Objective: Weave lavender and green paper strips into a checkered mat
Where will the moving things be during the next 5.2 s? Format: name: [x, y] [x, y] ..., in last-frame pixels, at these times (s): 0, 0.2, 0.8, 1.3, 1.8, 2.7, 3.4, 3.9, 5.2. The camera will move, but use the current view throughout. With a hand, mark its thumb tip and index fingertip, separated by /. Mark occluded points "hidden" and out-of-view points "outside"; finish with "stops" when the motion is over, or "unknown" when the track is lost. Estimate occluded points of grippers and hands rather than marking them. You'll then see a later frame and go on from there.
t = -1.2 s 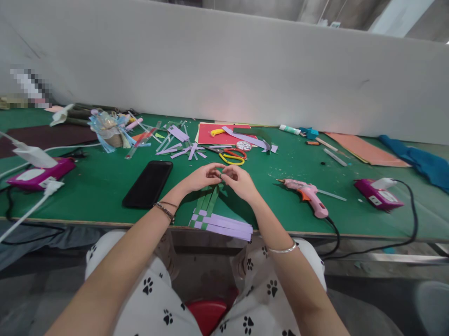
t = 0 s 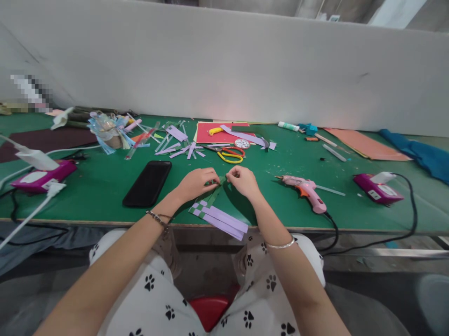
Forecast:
pink hot glue gun: [306, 189] [306, 189] [304, 183] [267, 167] [251, 174] [255, 172] [252, 174] [256, 172] [292, 175]
left hand: [216, 184]/[217, 185] [217, 188]/[217, 190] [215, 192]/[217, 192] [214, 193]/[215, 194] [214, 193]/[215, 194] [214, 193]/[215, 194] [214, 193]/[215, 194] [214, 193]/[215, 195] [212, 191]/[223, 186]
right hand: [227, 176]/[228, 179] [227, 179]/[228, 183] [298, 186]/[298, 192] [261, 182]/[270, 174] [252, 187]/[255, 181] [256, 184]/[259, 181] [254, 185]/[255, 181] [257, 183]/[260, 180] [284, 184]/[296, 182]

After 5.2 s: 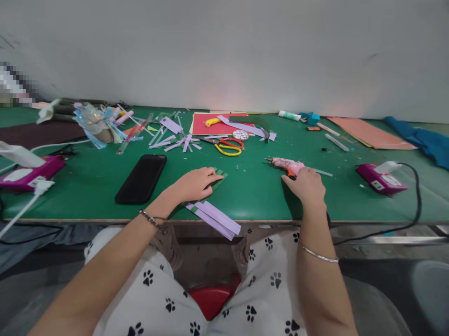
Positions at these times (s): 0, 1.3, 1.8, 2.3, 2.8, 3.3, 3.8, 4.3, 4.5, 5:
lavender and green woven paper mat: [209, 207] [211, 207] [199, 199] [213, 158] [214, 184] [216, 184] [215, 182] [210, 181] [210, 183] [204, 182]
pink hot glue gun: [293, 167] [293, 167] [293, 167] [293, 167] [290, 167] [287, 168] [294, 159] [271, 164] [258, 170] [242, 176]
left hand: [210, 185]/[221, 179] [200, 220]/[213, 196] [181, 195]/[195, 190] [199, 165]/[206, 156] [213, 196]/[214, 185] [215, 191]/[215, 190] [209, 185]/[210, 187] [203, 182]/[202, 184] [203, 182]/[202, 186] [199, 180]/[198, 184]
right hand: [284, 176]/[297, 174] [286, 176]/[297, 174] [286, 176]/[297, 175] [285, 176]/[297, 176] [284, 174]/[293, 174] [280, 176]/[290, 172] [285, 171]/[294, 168] [265, 179]/[273, 169] [254, 186]/[260, 177] [241, 191]/[248, 178]

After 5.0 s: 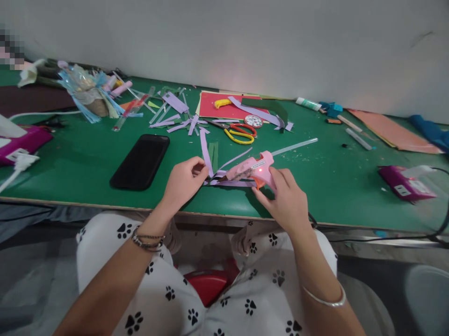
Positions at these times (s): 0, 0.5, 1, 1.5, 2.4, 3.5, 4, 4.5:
pink hot glue gun: [257, 169] [251, 169] [249, 169] [257, 170] [274, 171] [293, 173] [296, 173] [314, 168]
right hand: [255, 186]/[263, 172] [251, 185]/[258, 170] [252, 185]/[257, 171] [261, 185]/[263, 171] [276, 187]/[281, 173] [294, 189]/[299, 175] [296, 189]/[302, 175] [303, 184]/[317, 174]

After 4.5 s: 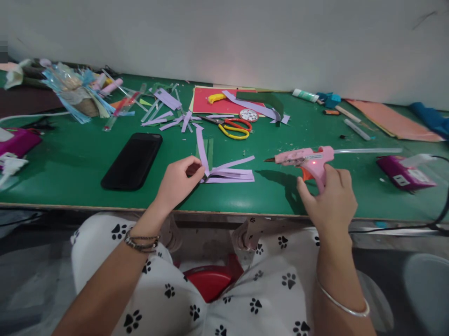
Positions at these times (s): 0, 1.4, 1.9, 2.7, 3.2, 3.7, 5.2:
pink hot glue gun: [310, 161] [253, 167] [261, 167] [279, 169] [287, 170] [310, 169] [321, 162]
right hand: [299, 177]/[313, 166] [255, 184]/[260, 167] [265, 184]/[267, 167] [280, 186]/[285, 169] [287, 187]/[292, 172] [308, 185]/[313, 174] [240, 175]/[238, 172]

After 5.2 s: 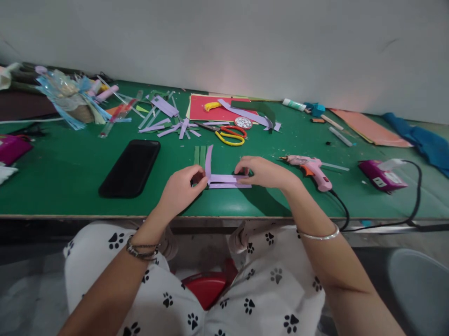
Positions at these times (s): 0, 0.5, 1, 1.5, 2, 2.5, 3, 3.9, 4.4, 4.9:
lavender and green woven paper mat: [213, 176] [214, 177] [213, 178] [213, 177] [214, 178] [213, 178] [211, 179] [212, 178] [212, 177] [222, 191]
left hand: [207, 178]/[204, 182] [202, 178]/[202, 181] [202, 178]/[202, 182] [204, 179]/[202, 183] [210, 184]/[210, 184] [209, 191]/[213, 179] [206, 188]/[211, 178] [208, 190]/[216, 190] [207, 191]/[216, 186] [221, 216]/[229, 190]
right hand: [238, 180]/[235, 177] [238, 179]/[234, 178] [241, 177]/[236, 178] [243, 176]/[237, 181] [235, 154]/[226, 159] [245, 176]/[240, 179] [247, 175]/[239, 175] [247, 176]/[240, 177] [267, 170]/[263, 165] [267, 182]/[263, 182]

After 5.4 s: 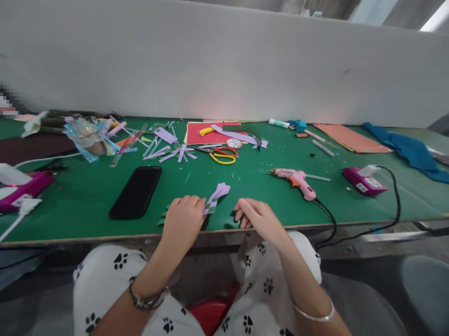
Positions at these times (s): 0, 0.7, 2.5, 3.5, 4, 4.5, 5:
lavender and green woven paper mat: [210, 202] [217, 206] [196, 187] [202, 174] [205, 176] [206, 180] [210, 185]
left hand: [200, 210]/[206, 206] [212, 218]/[213, 204] [185, 177]/[203, 168] [186, 169]/[192, 171] [189, 181]/[190, 176] [209, 188]/[211, 187] [213, 191]/[214, 194]
right hand: [235, 198]/[235, 214] [221, 199]/[223, 206] [227, 195]/[226, 198] [217, 175]/[220, 171] [211, 180]/[213, 180] [208, 195]/[209, 192] [212, 188]/[218, 193]

